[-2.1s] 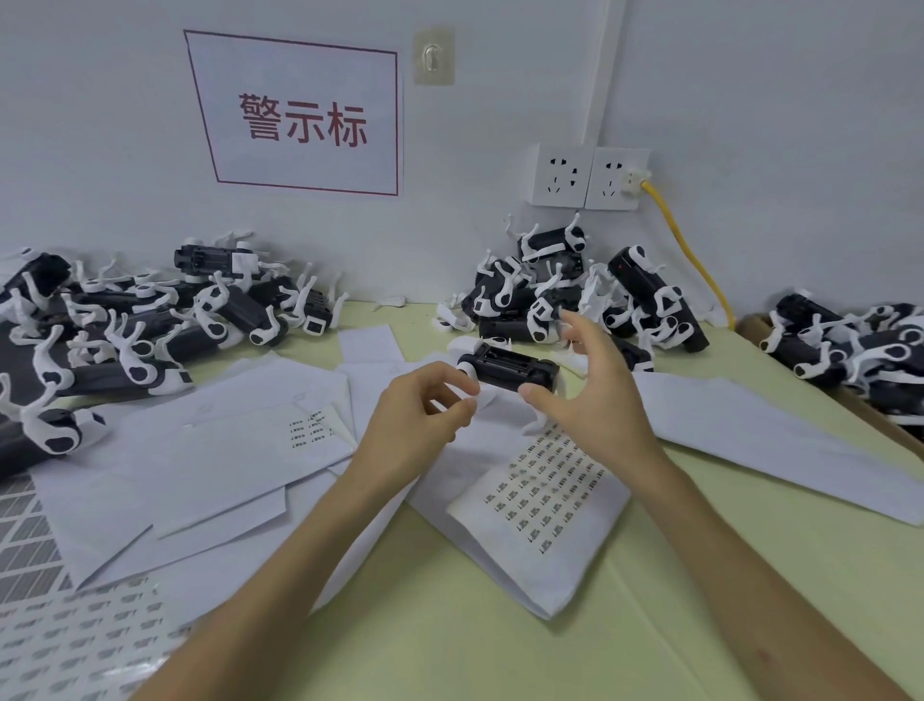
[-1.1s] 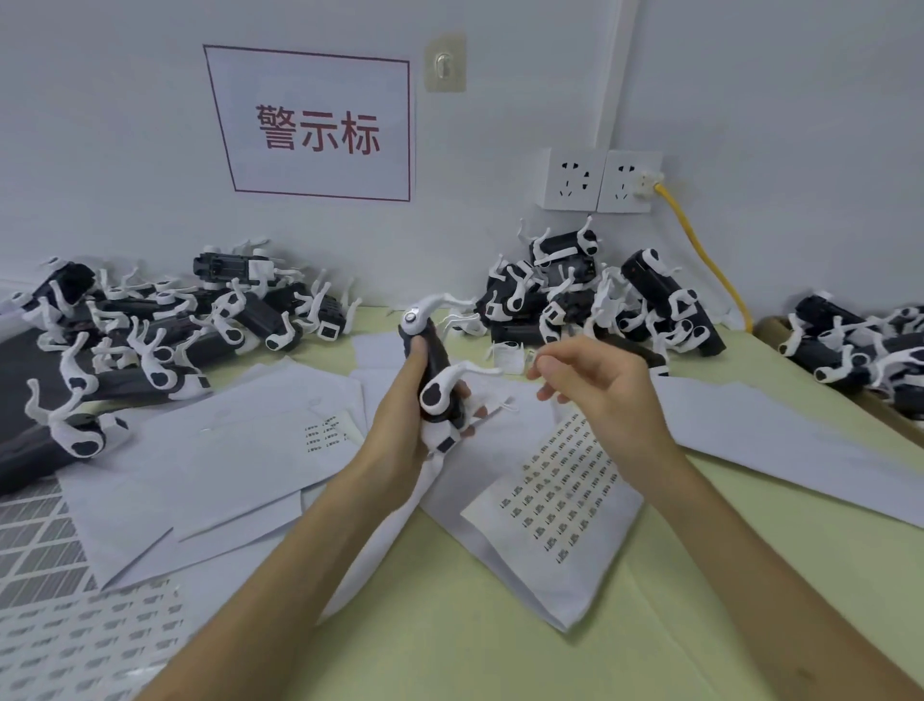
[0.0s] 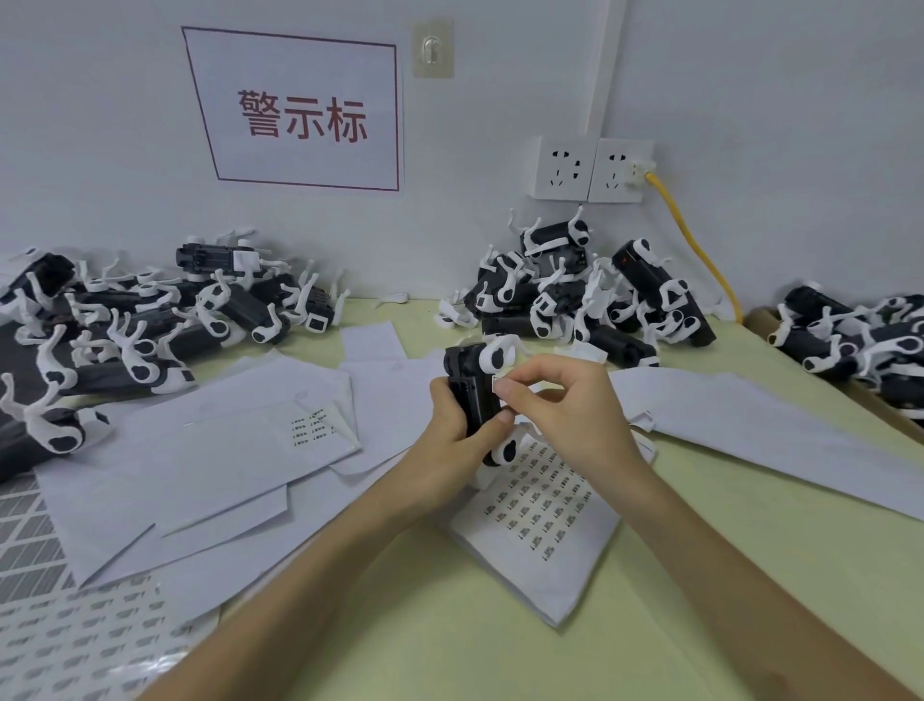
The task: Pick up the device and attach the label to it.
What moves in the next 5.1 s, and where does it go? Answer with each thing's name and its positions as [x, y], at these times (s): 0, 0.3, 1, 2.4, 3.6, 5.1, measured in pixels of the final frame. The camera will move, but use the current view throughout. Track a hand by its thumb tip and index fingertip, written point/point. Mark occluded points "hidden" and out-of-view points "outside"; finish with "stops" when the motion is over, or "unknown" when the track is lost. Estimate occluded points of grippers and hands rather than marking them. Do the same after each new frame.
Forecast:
black and white robot dog toy: [478, 397] [478, 396] [478, 396] [466, 407] [473, 405] [513, 409]
left hand: [505, 409]/[478, 400] [506, 410]/[478, 401] [509, 409]/[475, 396] [485, 360]/[496, 394] [474, 368]/[490, 401] [424, 339]/[491, 380]
right hand: [498, 381]/[498, 388] [499, 383]/[498, 391] [499, 386]/[501, 395] [492, 383]/[483, 394] [491, 394]/[493, 406] [555, 375]/[528, 388]

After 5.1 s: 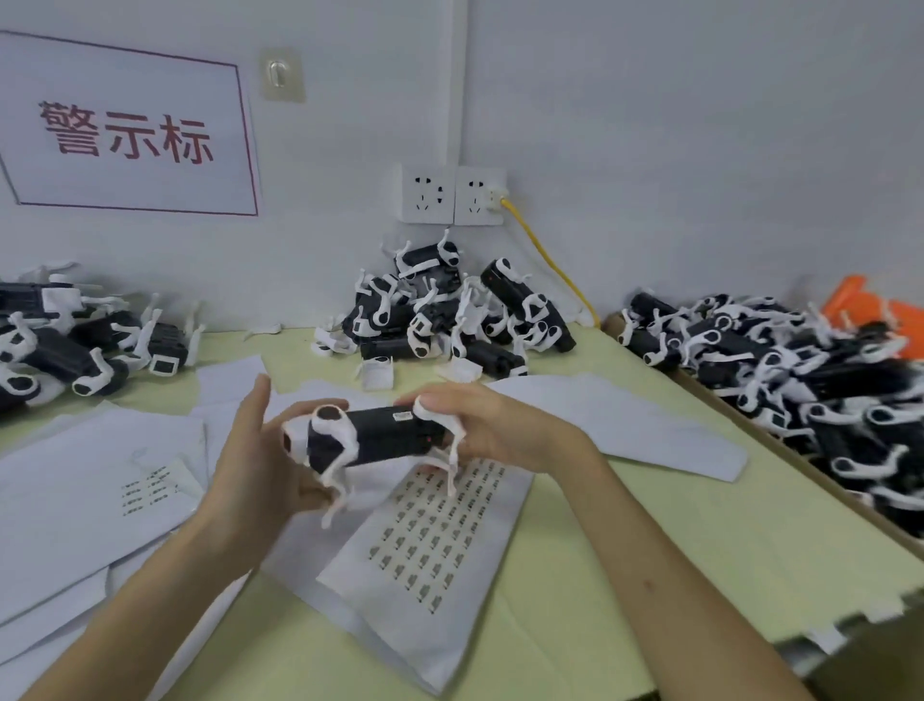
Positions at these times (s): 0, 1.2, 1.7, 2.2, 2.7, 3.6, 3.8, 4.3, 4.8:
black and white robot dog toy: [36, 301] [36, 301] [36, 301] [36, 301] [36, 301] [228, 279] [267, 286] [241, 319] [301, 327]
black and white robot dog toy: [65, 358] [65, 358] [65, 358] [65, 358] [61, 362] [280, 337] [305, 351] [336, 402] [368, 418]
black and white robot dog toy: hidden hidden hidden hidden hidden [218, 397] [244, 474] stops
left hand: [273, 375]/[357, 409] [305, 406]/[320, 410] [290, 410]/[280, 372] [129, 400]/[42, 310] [84, 384]/[71, 342] [195, 264]/[255, 278] [236, 270]/[295, 288] [248, 294]/[251, 327] [259, 304]/[317, 308]
right hand: [415, 398]/[395, 412] [426, 409]/[415, 391] [345, 430]/[342, 401] [349, 444]/[338, 413] [344, 449]/[332, 414] [346, 392]/[347, 349] [351, 394]/[362, 341] [380, 391]/[372, 372] [399, 390]/[411, 336]

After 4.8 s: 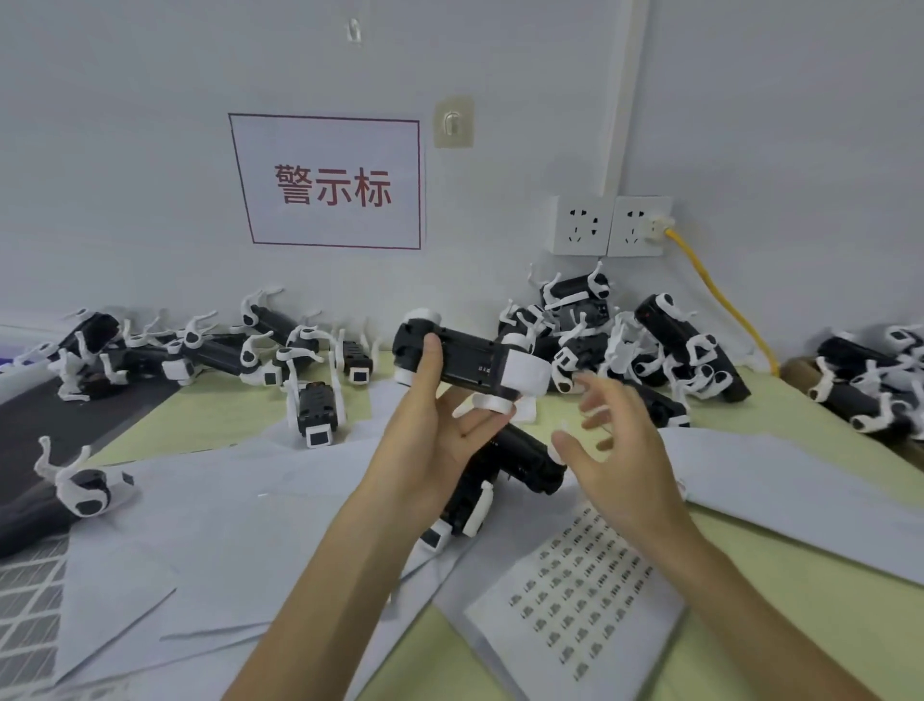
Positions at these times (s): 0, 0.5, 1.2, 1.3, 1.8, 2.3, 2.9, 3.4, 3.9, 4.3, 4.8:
black and white robot dog toy: [468, 361] [538, 364] [562, 379] [544, 402] [481, 391] [469, 418] [509, 444] [513, 438] [513, 441] stops
black and white robot dog toy: [520, 457] [520, 457] [450, 428] [401, 446] stops
sheet of small labels: [575, 593] [575, 593] [575, 593] [575, 593] [575, 593] [571, 569] [608, 542] [603, 527] [592, 536] [597, 541] [602, 553]
left hand: [438, 339]/[483, 344] [500, 359]/[541, 353] [455, 385]/[434, 324] [531, 424]/[509, 342] [507, 423]/[489, 397] [515, 456]/[505, 436] [556, 501]/[536, 476] [557, 491]/[540, 471] [550, 485]/[537, 461] [556, 493]/[552, 451] [570, 483]/[548, 458]
right hand: [553, 432]/[570, 377] [556, 413]/[591, 355] [573, 412]/[604, 365] [564, 435]/[583, 376] [577, 448]/[562, 420] [547, 509]/[540, 510] [572, 472]/[573, 467] [559, 470]/[561, 462] [557, 472]/[562, 470] [556, 473]/[576, 471] [570, 486]/[574, 471]

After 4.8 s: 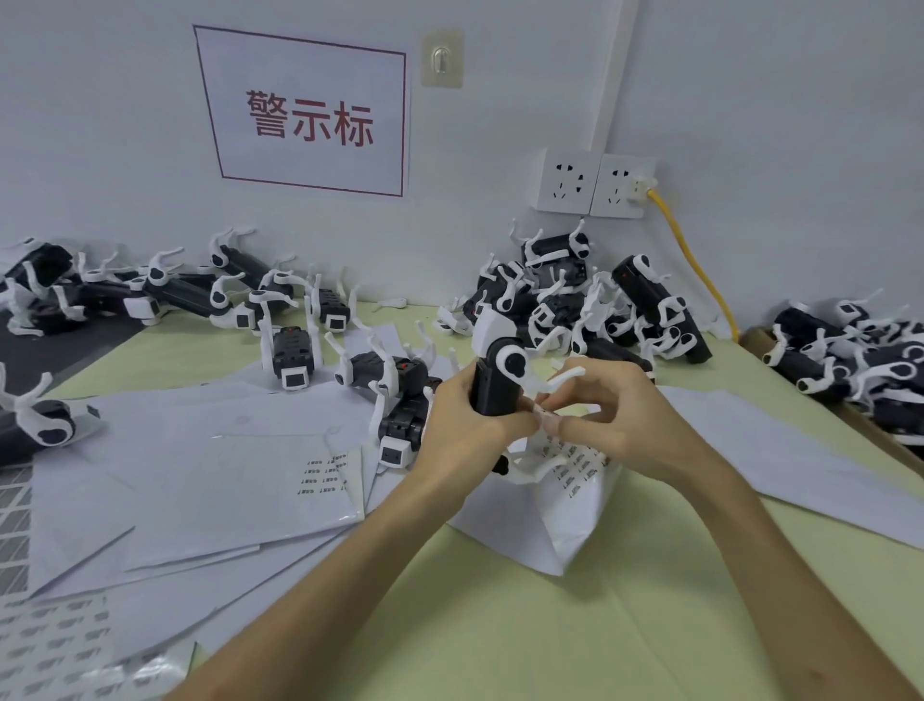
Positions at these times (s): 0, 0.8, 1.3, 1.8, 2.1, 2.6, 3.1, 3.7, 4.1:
black and white robot dog toy: [497, 383] [504, 390] [479, 372] [475, 370] [483, 373] [482, 374] [488, 377] [477, 370] [474, 367]
small label sticker: hidden hidden [561, 364] [552, 384] [557, 378] [552, 371] [545, 376] [548, 365] [549, 361]
left hand: [544, 420]/[523, 398] [538, 427]/[523, 409] [528, 404]/[517, 394] [528, 395]/[531, 385] [532, 401]/[533, 385] [535, 398]/[531, 376] [537, 404]/[526, 381] [530, 395]/[529, 376] [526, 344]/[543, 359]
right hand: [543, 423]/[547, 410] [547, 407]/[551, 407] [564, 370]/[560, 355] [558, 392]/[547, 358] [556, 386]/[547, 354] [550, 373]/[554, 370] [549, 379]/[550, 377] [548, 370]/[545, 364] [547, 367]/[549, 365]

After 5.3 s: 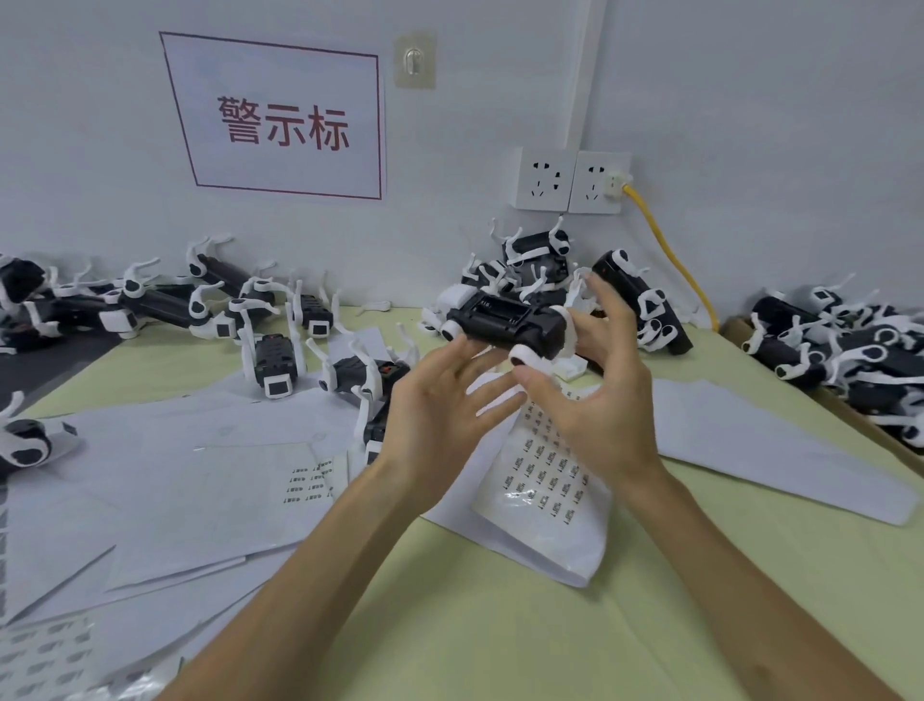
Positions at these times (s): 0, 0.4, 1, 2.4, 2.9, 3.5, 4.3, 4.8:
black and white robot dog toy: [505, 324] [553, 325] [516, 379] [499, 370] [498, 371] [497, 368] [503, 371] [507, 384]
left hand: [473, 338]/[507, 333] [449, 345]/[464, 366] [527, 381]/[518, 352] [527, 400]/[479, 329] [526, 402]/[473, 323] [526, 404]/[467, 325] [523, 406]/[510, 328] [532, 420]/[535, 346]
right hand: [516, 368]/[585, 277] [555, 338]/[636, 273] [575, 318]/[573, 289] [527, 359]/[525, 363] [528, 360]/[526, 364] [527, 359]/[525, 364] [526, 355]/[523, 378] [523, 362]/[531, 392]

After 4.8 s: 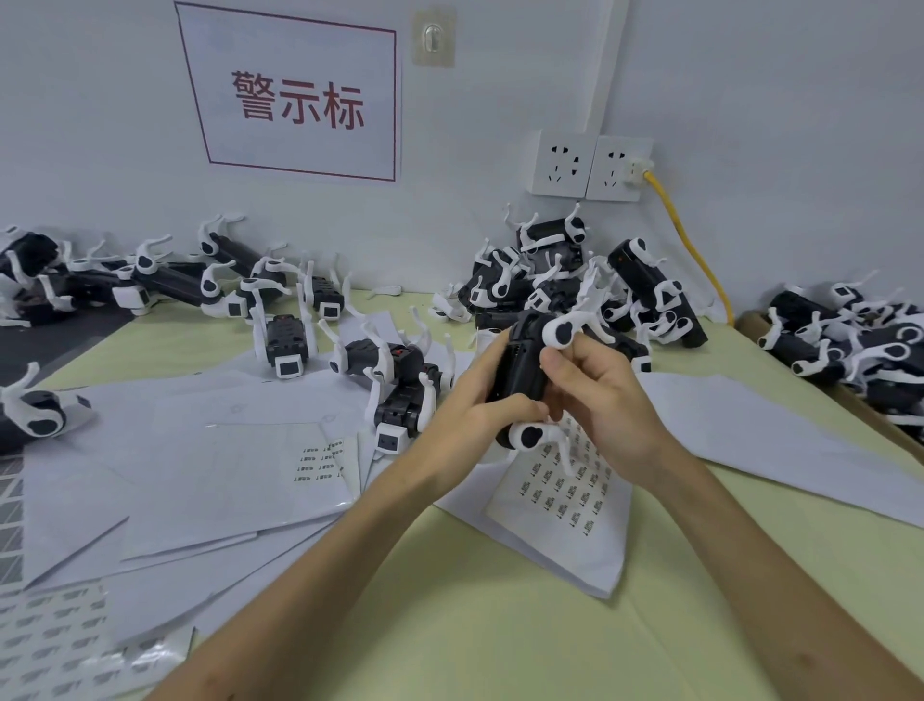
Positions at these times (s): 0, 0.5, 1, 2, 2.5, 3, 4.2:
black and white robot dog toy: [521, 370] [520, 369] [513, 367] outside hidden hidden hidden
black and white robot dog toy: [400, 412] [400, 412] [400, 412] [400, 412] [421, 389] [453, 367] [542, 309]
left hand: [547, 406]/[552, 332] [547, 397]/[561, 341] [534, 390]/[540, 336] [431, 291]/[475, 315] [434, 366]/[433, 399] [417, 290]/[429, 346] [462, 325]/[460, 306]
right hand: [539, 348]/[546, 378] [542, 353]/[548, 382] [546, 357]/[560, 385] [871, 283]/[795, 281] [623, 350]/[606, 343] [571, 352]/[559, 337] [567, 349]/[591, 300]

